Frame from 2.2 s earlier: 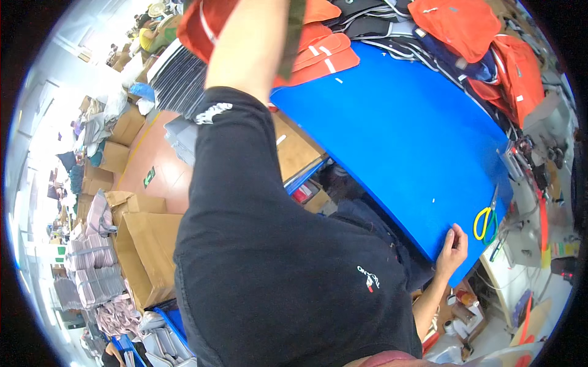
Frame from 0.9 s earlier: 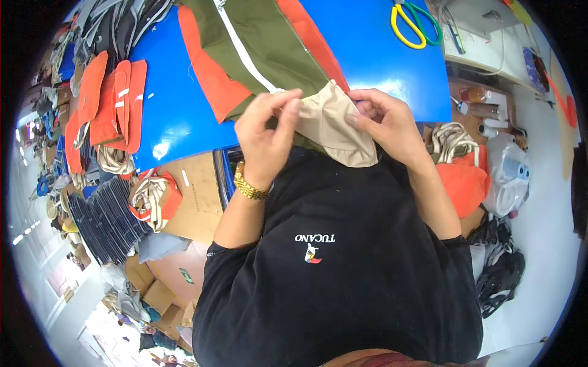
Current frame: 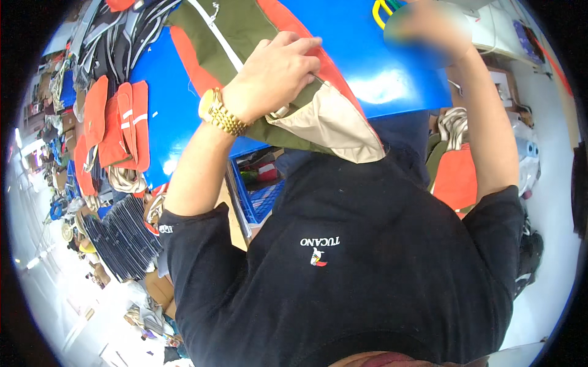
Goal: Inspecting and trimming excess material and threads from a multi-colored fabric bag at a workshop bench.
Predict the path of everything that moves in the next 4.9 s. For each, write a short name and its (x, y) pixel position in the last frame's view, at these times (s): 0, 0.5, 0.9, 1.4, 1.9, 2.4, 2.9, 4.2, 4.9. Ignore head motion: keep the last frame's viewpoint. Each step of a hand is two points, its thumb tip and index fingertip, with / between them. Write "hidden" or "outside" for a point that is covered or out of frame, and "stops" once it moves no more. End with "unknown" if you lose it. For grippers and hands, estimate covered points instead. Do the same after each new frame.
green, orange and beige fabric bag: (266, 55) (284, 51) (282, 72) (275, 81) (279, 80) (281, 79) (279, 77) (280, 67) (276, 57)
scissors with yellow and green handles: (388, 11) (380, 87) (399, 121) (398, 130) (399, 129) (398, 129) (413, 125) (343, 52) (376, 40)
left hand: (313, 67)/(317, 59) (335, 82)/(326, 75) (327, 101)/(328, 95) (335, 111)/(335, 102) (341, 112)/(342, 105) (344, 110)/(344, 103) (340, 93)/(339, 88) (248, 54)/(244, 43) (268, 51)/(278, 54)
right hand: (417, 36)/(406, 3) (357, 105)/(367, 67) (382, 143)/(389, 85) (392, 161)/(386, 104) (389, 152)/(384, 104) (387, 150)/(383, 105) (397, 129)/(404, 94) (330, 63)/(326, 40) (367, 33)/(352, 26)

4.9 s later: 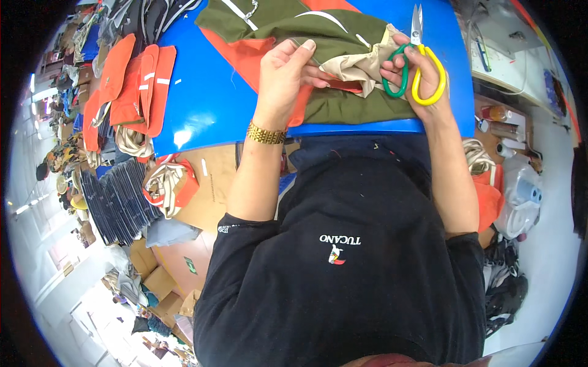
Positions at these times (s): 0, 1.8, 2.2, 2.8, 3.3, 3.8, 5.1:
green, orange and beige fabric bag: (317, 50) (301, 45) (310, 66) (284, 80) (273, 66) (265, 71) (301, 90)
scissors with yellow and green handles: (416, 57) (408, 165) (371, 161) (402, 130) (413, 131) (352, 120) (433, 156)
left hand: (312, 42)/(320, 48) (311, 98)/(317, 95) (332, 144)/(332, 149) (282, 142)/(271, 149) (353, 99)/(350, 97) (370, 82)/(382, 68) (365, 111)/(362, 104)
right hand: (409, 48)/(395, 38) (409, 153)/(405, 122) (389, 172)/(385, 138) (393, 168)/(402, 134) (421, 149)/(430, 117) (392, 103)/(402, 67) (403, 165)/(409, 119)

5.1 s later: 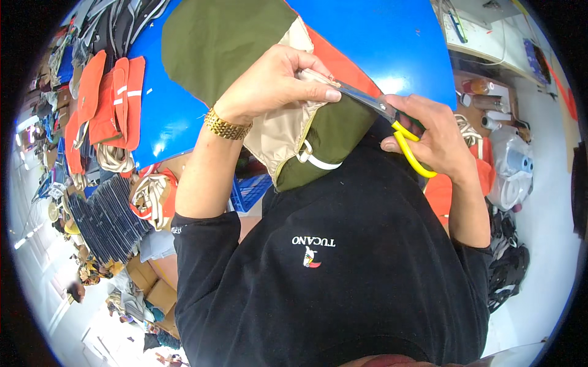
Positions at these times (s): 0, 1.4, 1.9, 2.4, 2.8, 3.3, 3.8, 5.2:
green, orange and beige fabric bag: (266, 83) (258, 64) (240, 57) (261, 33) (439, 56) outside (334, 41) (263, 54)
scissors with yellow and green handles: (395, 124) (426, 37) (427, 21) stops
left hand: (335, 95)/(331, 89) (348, 82)/(349, 78) (346, 80)/(344, 76) (309, 35)/(313, 5) (306, 139)/(306, 108) (281, 67)/(274, 51) (223, 71)/(218, 57) (210, 17)/(194, 6)
right hand: (383, 147)/(384, 99) (428, 45)/(434, 21) (349, 95)/(355, 78) (384, 45)/(357, 21) unknown

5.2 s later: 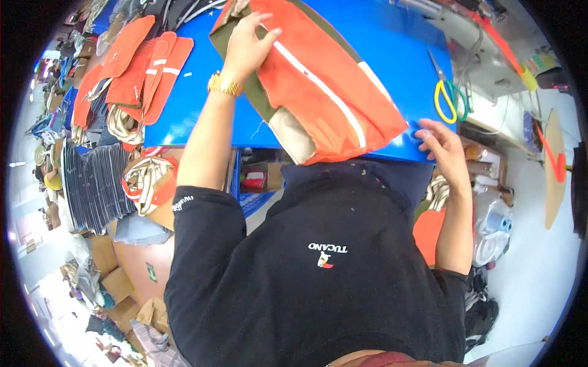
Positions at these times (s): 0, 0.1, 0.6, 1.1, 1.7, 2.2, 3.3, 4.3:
green, orange and beige fabric bag: (308, 83) (311, 85) (305, 79) (315, 63) (322, 88) (304, 103) (283, 83) (279, 67)
orange fabric panel with cream strap: (430, 234) (430, 234) (430, 234) (430, 234) (430, 234) (430, 234) (430, 234) (471, 248)
left hand: (279, 32)/(269, 15) (276, 46)/(266, 32) (278, 45)/(254, 43) outside (356, 45)/(354, 32) (316, 19)/(323, 10) (337, 30)/(332, 18) (327, 14)/(324, 6)
right hand: (424, 134)/(420, 122) (422, 136)/(422, 120) (377, 142)/(388, 133) (363, 184)/(380, 180) (340, 174)/(351, 164) (348, 195)/(351, 179) (395, 235)/(392, 234) (420, 252)/(416, 252)

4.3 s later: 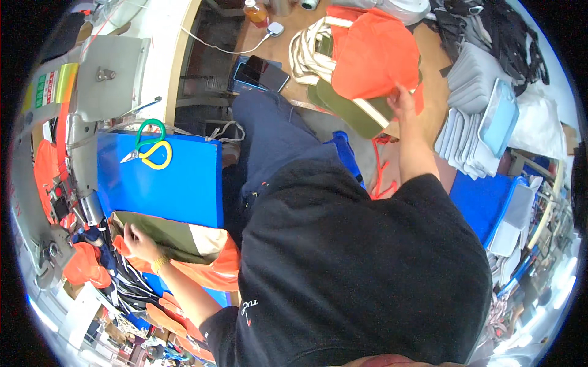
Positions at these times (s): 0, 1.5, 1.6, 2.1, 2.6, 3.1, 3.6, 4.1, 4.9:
green, orange and beige fabric bag: (179, 248) (179, 237) (190, 233) (188, 237) (170, 225) (170, 225) (165, 221) (166, 233) (194, 254)
orange fabric panel with cream strap: (375, 55) (113, 291) (141, 306) (148, 307) (157, 287) (144, 291) (149, 275) (152, 281) (158, 286)
left hand: (131, 225)/(126, 222) (132, 336)/(117, 335) (164, 304)/(144, 298) (181, 306)/(184, 298) (159, 247)/(157, 240) (168, 241)/(163, 236) (143, 217)/(141, 217) (141, 231)/(138, 229) (140, 242)/(136, 242)
right hand: (395, 82)/(394, 86) (199, 207)/(176, 183) (201, 211)/(176, 192) (194, 217)/(175, 203) (171, 217)/(159, 206) (173, 247)/(172, 231) (173, 220)/(171, 215) (165, 232)/(165, 225) (168, 236)/(171, 225)

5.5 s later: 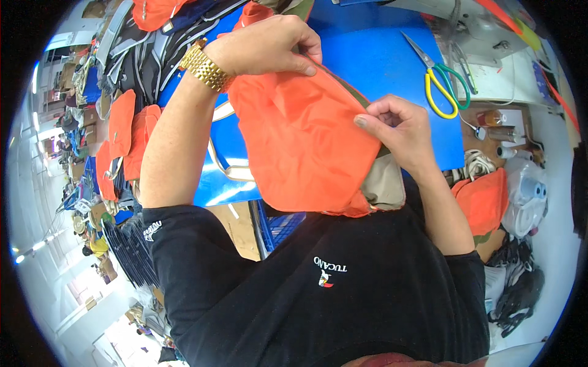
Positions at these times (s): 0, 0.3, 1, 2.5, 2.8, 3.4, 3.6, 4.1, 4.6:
green, orange and beige fabric bag: (377, 179) (377, 180) (382, 176) (418, 123) (422, 127) (428, 114) (422, 109) (387, 112) (381, 80)
orange fabric panel with cream strap: (305, 136) (307, 138) (310, 132) (335, 75) (340, 79) (338, 71) (334, 66) (320, 58) (318, 36)
left hand: (315, 71)/(308, 62) (317, 69)/(310, 62) (326, 61)/(315, 56) outside outside outside outside outside (356, 98)/(348, 28)
right hand: (357, 119)/(367, 118) (360, 120)/(367, 118) (365, 110)/(370, 111) (381, 59)/(376, 59) (385, 69)/(383, 71) (386, 51)/(380, 50) (382, 47)/(375, 43) (362, 37)/(355, 34) (362, 24)/(353, 12)

